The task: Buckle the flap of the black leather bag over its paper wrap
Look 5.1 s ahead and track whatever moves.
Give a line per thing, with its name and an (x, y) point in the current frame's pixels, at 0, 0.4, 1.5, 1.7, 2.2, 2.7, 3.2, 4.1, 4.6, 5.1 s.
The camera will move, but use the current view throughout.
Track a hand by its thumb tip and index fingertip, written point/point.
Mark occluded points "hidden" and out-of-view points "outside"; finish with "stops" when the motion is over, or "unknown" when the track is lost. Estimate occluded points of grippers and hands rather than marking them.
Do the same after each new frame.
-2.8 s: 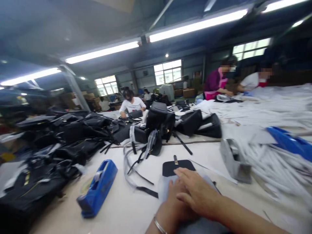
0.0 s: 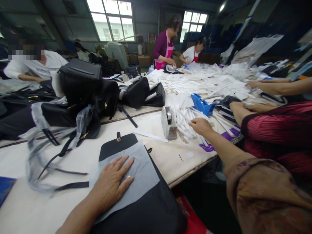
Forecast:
black leather bag with buckle flap: (133, 194) (133, 194) (129, 201) (131, 198) (125, 216) (129, 219) (125, 219) (127, 213) (127, 217) (128, 221)
translucent white paper wrap: (127, 177) (127, 178) (119, 177) (119, 176) (124, 191) (123, 196) (122, 201) (126, 197) (125, 201) (126, 200)
white paper strip: (186, 119) (124, 140) (119, 142) (118, 141) hidden hidden hidden hidden hidden hidden
left hand: (130, 178)/(133, 160) (130, 183)/(132, 162) (125, 185)/(127, 168) (124, 185)/(126, 168) (125, 188)/(126, 172) unknown
right hand: (190, 124)/(190, 125) (137, 143)/(133, 140) (118, 146)/(119, 141) (113, 149)/(120, 137) (114, 175)/(115, 173) (125, 182)/(123, 182) (118, 191)/(124, 187) (122, 183)/(127, 179) (123, 190)/(125, 190) (127, 215)/(122, 194)

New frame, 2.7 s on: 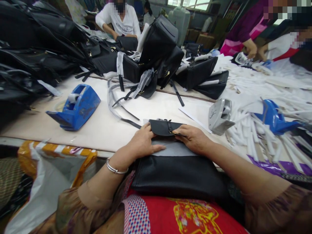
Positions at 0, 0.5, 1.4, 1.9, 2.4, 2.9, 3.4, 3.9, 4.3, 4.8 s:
black leather bag with buckle flap: (175, 160) (173, 157) (175, 153) (175, 155) (175, 156) (175, 156) (173, 157) (172, 156) (172, 155) (176, 158)
translucent white paper wrap: (170, 145) (168, 147) (172, 147) (171, 149) (170, 149) (173, 149) (174, 149) (176, 147) stops
right hand: (177, 136)/(173, 136) (172, 139)/(173, 140) (176, 135)/(176, 136) (176, 141)/(174, 142) (176, 157)/(172, 142) (192, 138)/(187, 130) (187, 139)/(189, 127) (192, 135)/(188, 135) (188, 136)/(185, 137) (193, 148)/(191, 141)

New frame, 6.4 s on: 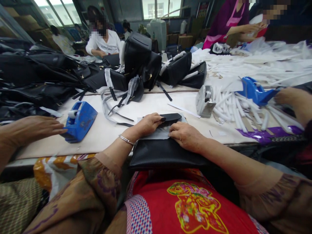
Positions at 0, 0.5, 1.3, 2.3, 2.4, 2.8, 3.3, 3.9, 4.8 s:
translucent white paper wrap: (163, 133) (162, 136) (164, 138) (170, 134) (170, 135) (164, 138) (166, 139) (168, 137) (166, 140)
left hand: (163, 122)/(166, 122) (164, 127)/(170, 126) (167, 131)/(171, 131) (164, 133)/(169, 131) (164, 133)/(170, 131) (162, 134)/(168, 129) (164, 137)/(167, 128) (165, 139)/(167, 123) (164, 139)/(166, 126)
right hand: (172, 136)/(169, 139) (173, 139)/(169, 141) (173, 139)/(172, 142) (185, 129)/(181, 129) (182, 132)/(178, 133) (172, 133)/(166, 133) (172, 134)/(162, 134) (167, 128)/(164, 130) (167, 137)/(165, 136)

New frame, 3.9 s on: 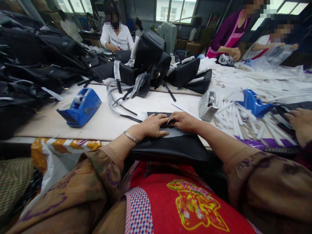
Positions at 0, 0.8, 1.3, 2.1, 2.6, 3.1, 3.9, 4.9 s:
black leather bag with buckle flap: (169, 139) (169, 140) (167, 140) (167, 141) (169, 140) (166, 138) (159, 145) (165, 154)
translucent white paper wrap: (171, 133) (168, 135) (170, 133) (166, 135) (172, 130) (168, 130) (156, 141) (163, 148)
left hand: (168, 134)/(171, 120) (167, 134)/(170, 122) (167, 135)/(169, 121) (167, 132)/(169, 120) (166, 134)/(169, 120) (162, 134)/(165, 119) (163, 96)/(160, 92) (170, 118)/(167, 99)
right hand: (171, 124)/(167, 126) (170, 133)/(167, 132) (168, 126)/(168, 127) (172, 136)/(168, 128) (181, 120)/(176, 125) (177, 116)/(171, 121) (177, 123)/(173, 119) (181, 125)/(175, 122)

